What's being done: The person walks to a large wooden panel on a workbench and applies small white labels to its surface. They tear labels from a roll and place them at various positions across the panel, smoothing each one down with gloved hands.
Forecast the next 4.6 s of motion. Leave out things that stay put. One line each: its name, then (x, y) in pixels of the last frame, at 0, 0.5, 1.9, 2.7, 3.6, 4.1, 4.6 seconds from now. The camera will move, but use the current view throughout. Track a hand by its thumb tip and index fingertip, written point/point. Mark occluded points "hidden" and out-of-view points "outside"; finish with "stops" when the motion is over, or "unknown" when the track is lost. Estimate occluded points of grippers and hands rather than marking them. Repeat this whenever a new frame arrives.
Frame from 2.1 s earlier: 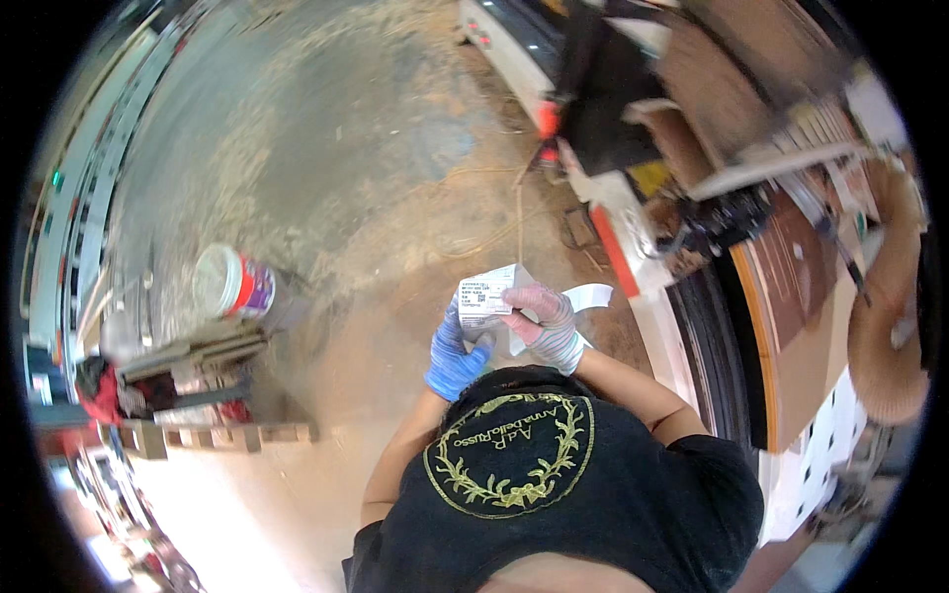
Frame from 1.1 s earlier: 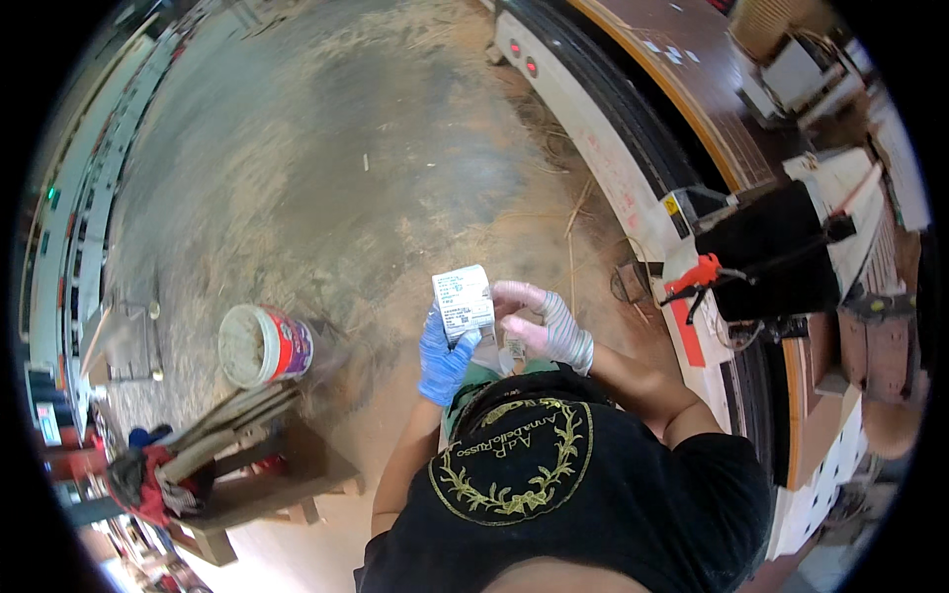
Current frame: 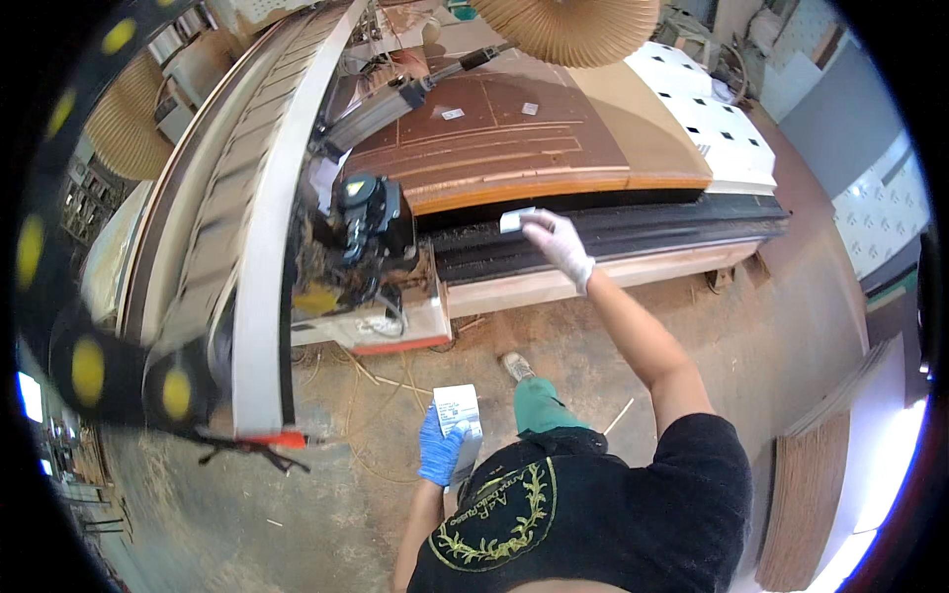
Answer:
long white label backing strip: (458, 415) (481, 316) (541, 245) (557, 266) (533, 290) (520, 301) (527, 492)
small white printed label: (515, 221) (497, 132) (571, 138) stops
small white printed label: hidden hidden hidden hidden (565, 180) (508, 175) (521, 474)
left hand: (466, 425)/(452, 400) (498, 332)/(471, 326) (558, 253)/(532, 249) (569, 281)/(541, 270) (544, 296)/(522, 290) (536, 309)/(511, 310) (544, 500)/(523, 508)
right hand: (524, 230)/(520, 220) (504, 144)/(500, 137) (574, 244)/(555, 238) (568, 250)/(565, 254) (573, 188)/(566, 182) (524, 182)/(509, 173) (531, 425)/(500, 431)

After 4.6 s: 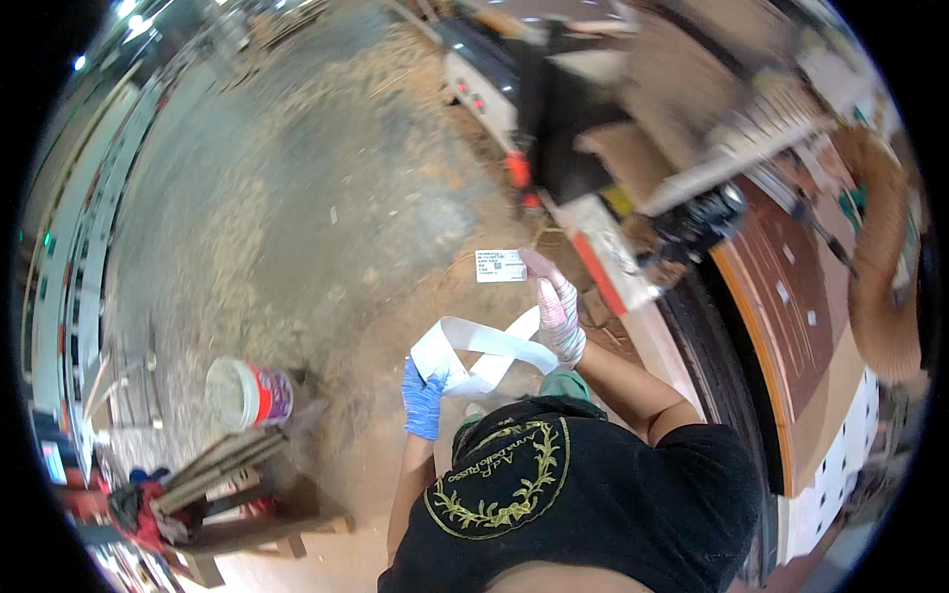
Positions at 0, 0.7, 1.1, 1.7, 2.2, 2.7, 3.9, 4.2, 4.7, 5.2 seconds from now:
long white label backing strip: (452, 348) (364, 247) (361, 161) (394, 95) (448, 73) (474, 60) (483, 49) stops
small white printed label: (500, 265) (420, 152) (509, 83) (525, 91) (610, 89) (628, 99) stops
left hand: (446, 368)/(432, 350) (365, 245)/(358, 231) (365, 160)/(360, 153) (394, 96)/(398, 89) (445, 68)/(447, 64) (469, 58)/(467, 56) (481, 47)/(483, 45) stops
right hand: (545, 282)/(530, 257) (442, 168)/(437, 155) (520, 91)/(524, 90) (532, 99)/(539, 99) (606, 97)/(614, 95) (622, 106)/(634, 107) (584, 74)/(587, 76) (584, 72)/(586, 76) (583, 71)/(585, 74) (592, 73)/(594, 76)

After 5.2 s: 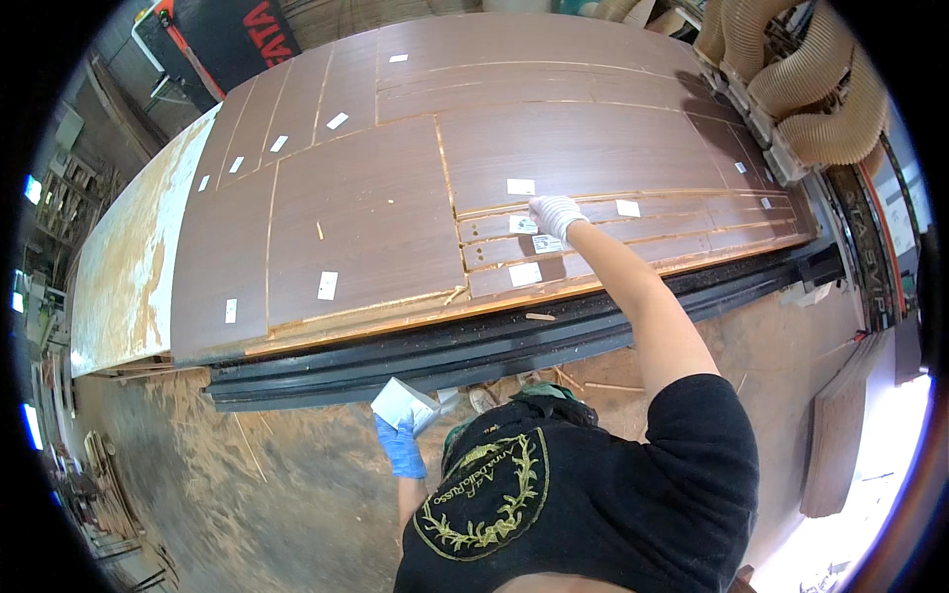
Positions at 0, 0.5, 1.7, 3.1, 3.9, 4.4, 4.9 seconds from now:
long white label backing strip: (403, 405) (409, 401) (415, 385) (432, 388) (436, 387) (478, 348) (537, 333)
small white printed label: (547, 243) (547, 243) (547, 243) (547, 243) (544, 243) (661, 198) (726, 210)
left hand: (409, 411)/(386, 398) (413, 408)/(391, 394) (415, 385)/(394, 370) (437, 392)/(415, 379) (441, 392)/(419, 378) (484, 349)/(461, 335) (545, 333)/(518, 319)
right hand: (541, 217)/(537, 213) (542, 225)/(541, 219) (532, 222)/(533, 217) (541, 221)/(542, 219) (531, 224)/(535, 222) (642, 206)/(640, 207) (716, 220)/(719, 216)

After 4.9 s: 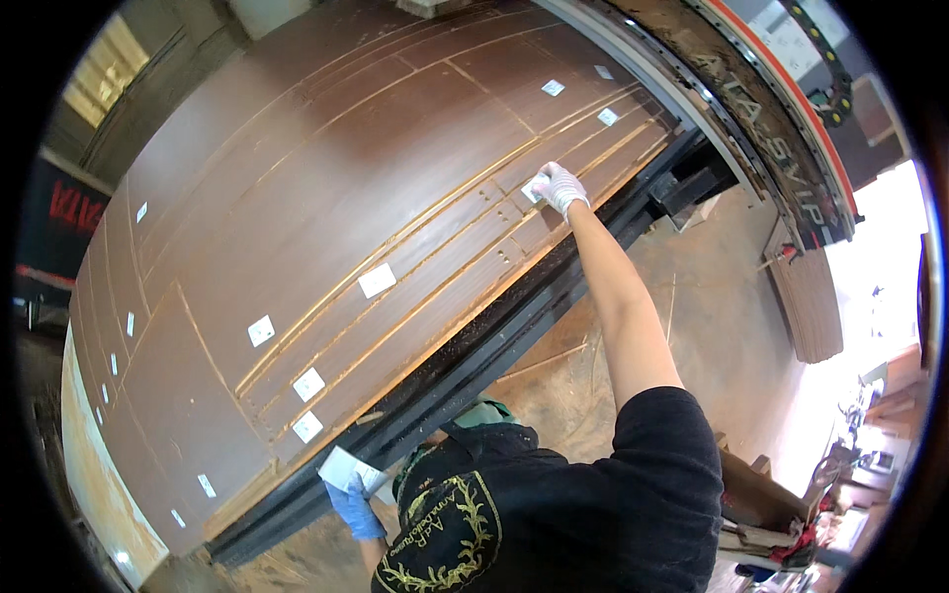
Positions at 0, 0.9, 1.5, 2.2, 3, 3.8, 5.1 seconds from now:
long white label backing strip: (350, 471) (348, 452) (345, 478) (308, 489) (262, 486) (252, 478) (260, 466)
small white printed label: (534, 188) (500, 281) stops
left hand: (353, 473)/(330, 462) (325, 458)/(323, 438) (329, 491)/(327, 473) (270, 487)/(268, 471) (189, 481)/(192, 464) (156, 470)/(159, 450) (251, 467)/(245, 453)
right hand: (540, 186)/(546, 176) (515, 206)/(532, 179) (432, 338)/(427, 321) (358, 502)/(357, 494) (368, 487)/(365, 483) (383, 475)/(378, 467) (292, 476)/(260, 451)

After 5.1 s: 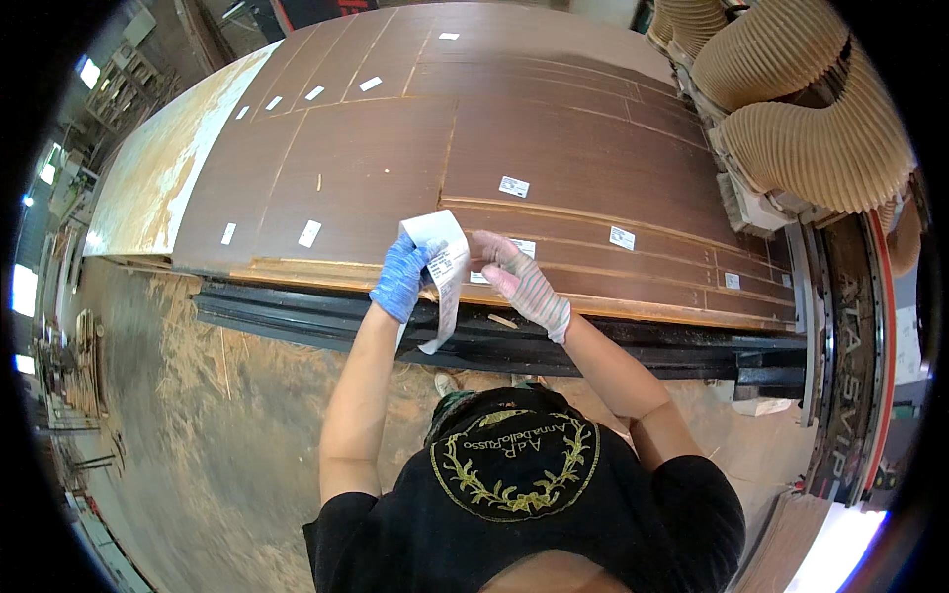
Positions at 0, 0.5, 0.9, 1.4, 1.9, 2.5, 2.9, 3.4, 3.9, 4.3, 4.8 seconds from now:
long white label backing strip: (440, 252) (348, 286) (283, 347) (243, 470) (153, 551) hidden hidden hidden hidden hidden hidden
left hand: (437, 244)/(437, 234) (330, 250)/(349, 244) (285, 341)/(297, 327) (251, 463)/(256, 450) (154, 546)/(156, 536) unknown
right hand: (485, 274)/(477, 239) (357, 277)/(347, 248) (287, 375)/(282, 355) (241, 514)/(241, 502) (158, 584)/(165, 574) unknown

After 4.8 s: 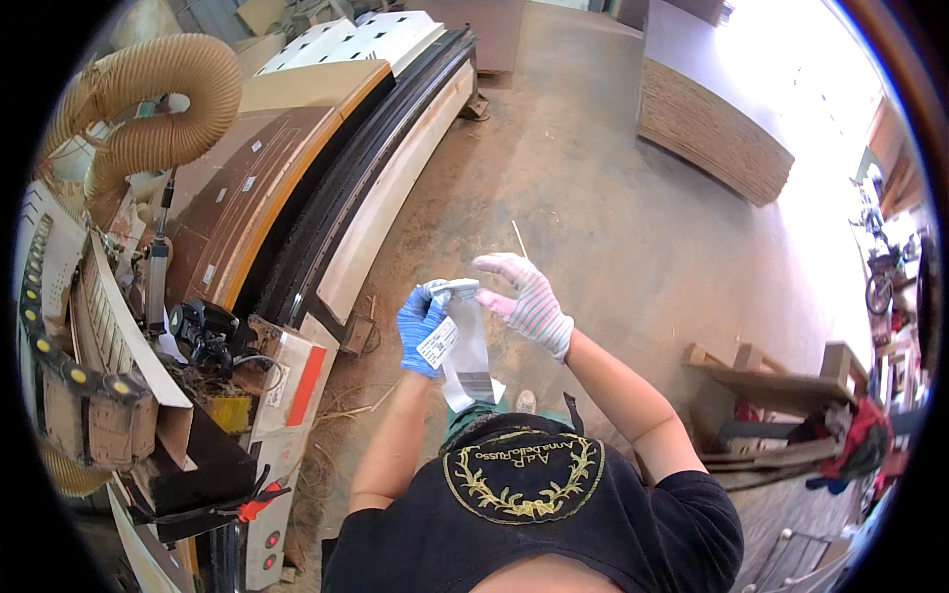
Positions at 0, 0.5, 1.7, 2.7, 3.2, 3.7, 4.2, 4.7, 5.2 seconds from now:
long white label backing strip: (464, 334) (392, 163) (318, 93) (320, 121) (328, 136) (331, 163) (338, 149) (371, 155) (335, 148)
small white printed label: (437, 342) (390, 189) (316, 94) (335, 119) (348, 135) (353, 169) (362, 157) (395, 161) (346, 159)
small white printed label: hidden hidden (291, 84) (292, 103) (284, 111) (330, 122) (336, 121) (344, 117) (317, 108)
left hand: (447, 294)/(446, 287) (393, 161)/(391, 164) (309, 92)/(308, 99) (309, 122)/(305, 131) (322, 133)/(322, 143) (333, 158)/(329, 162) (338, 142)/(335, 149) (362, 155)/(359, 162) (326, 145)/(325, 152)
right hand: (486, 296)/(483, 265) (399, 141)/(400, 140) (296, 79)/(294, 81) (295, 97)/(296, 99) (286, 106)/(288, 108) (330, 119)/(330, 122) (336, 113)/(335, 116) (346, 111)/(348, 114) (320, 104)/(321, 106)

